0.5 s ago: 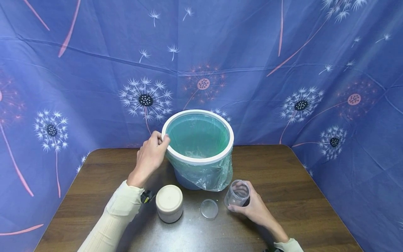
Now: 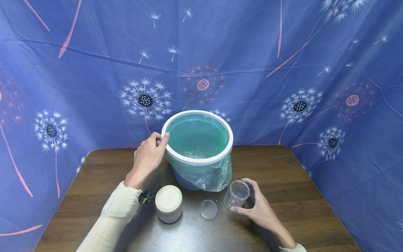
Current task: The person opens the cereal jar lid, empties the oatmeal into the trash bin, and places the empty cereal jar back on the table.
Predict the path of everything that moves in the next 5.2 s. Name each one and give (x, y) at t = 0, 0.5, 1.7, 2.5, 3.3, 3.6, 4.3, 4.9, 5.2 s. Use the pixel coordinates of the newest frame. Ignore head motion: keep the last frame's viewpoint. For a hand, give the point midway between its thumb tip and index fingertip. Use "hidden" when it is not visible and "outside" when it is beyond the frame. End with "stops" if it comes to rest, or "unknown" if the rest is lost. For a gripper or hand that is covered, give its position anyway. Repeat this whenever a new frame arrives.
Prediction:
right hand: (242, 196) (246, 189) (198, 204) (175, 207) (167, 209) stops

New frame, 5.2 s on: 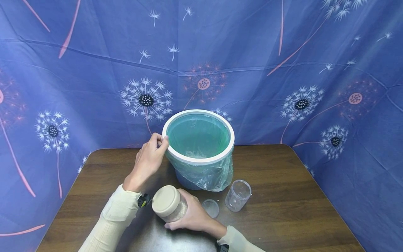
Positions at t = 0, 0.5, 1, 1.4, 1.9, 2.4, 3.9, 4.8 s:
clear cereal jar with oatmeal: (171, 207) (173, 207) (176, 208) (177, 206) (178, 205) (179, 204) (178, 205) (179, 202)
left hand: (168, 140) (169, 141) (169, 140) (162, 140) (162, 168) (180, 195) (184, 196) (184, 191)
right hand: (169, 211) (171, 212) (174, 213) (176, 212) (177, 210) (175, 210) (172, 210) (175, 205)

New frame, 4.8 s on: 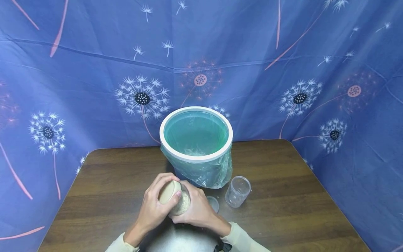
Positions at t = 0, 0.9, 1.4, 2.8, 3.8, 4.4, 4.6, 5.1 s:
left hand: (183, 189) (184, 194) (180, 201) (177, 188) (178, 202) (177, 201) (178, 199) (178, 197)

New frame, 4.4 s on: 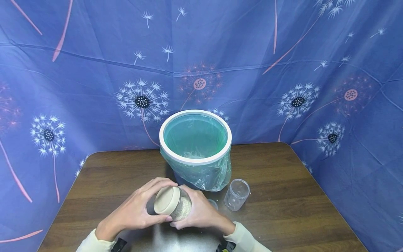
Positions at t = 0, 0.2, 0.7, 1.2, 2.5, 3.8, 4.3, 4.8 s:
left hand: (176, 203) (177, 201) (177, 199) (178, 196) (177, 205) (176, 199) (174, 198) (171, 194)

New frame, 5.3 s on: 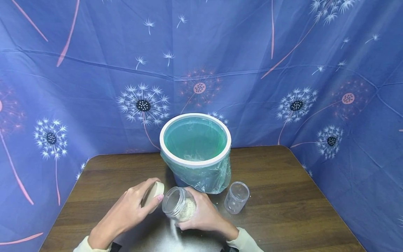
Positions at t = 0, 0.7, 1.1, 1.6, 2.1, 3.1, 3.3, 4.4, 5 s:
clear cereal jar with oatmeal: (179, 205) (183, 203) (185, 203) (185, 202) (185, 203) (192, 203) (198, 197) (224, 153) (227, 137)
beige jar lid: (154, 196) (149, 207) (146, 209) (144, 210) stops
left hand: (165, 192) (157, 207) (156, 211) (155, 214) (155, 215) (157, 209) (157, 202) (160, 141) (168, 141)
right hand: (180, 211) (184, 209) (187, 207) (185, 208) (185, 209) (190, 211) (196, 204) (225, 160) (232, 140)

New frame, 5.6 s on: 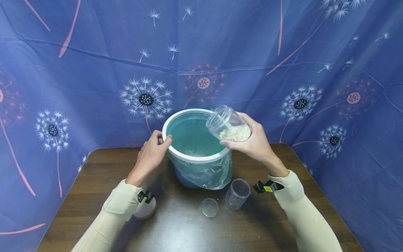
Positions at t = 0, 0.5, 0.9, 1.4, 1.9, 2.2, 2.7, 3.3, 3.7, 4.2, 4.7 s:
clear cereal jar with oatmeal: (229, 125) (226, 123) (225, 123) (224, 124) (223, 125) (223, 124) (221, 124) (220, 124) stops
right hand: (230, 127) (229, 124) (227, 124) (225, 124) (223, 126) (223, 125) (222, 125) stops

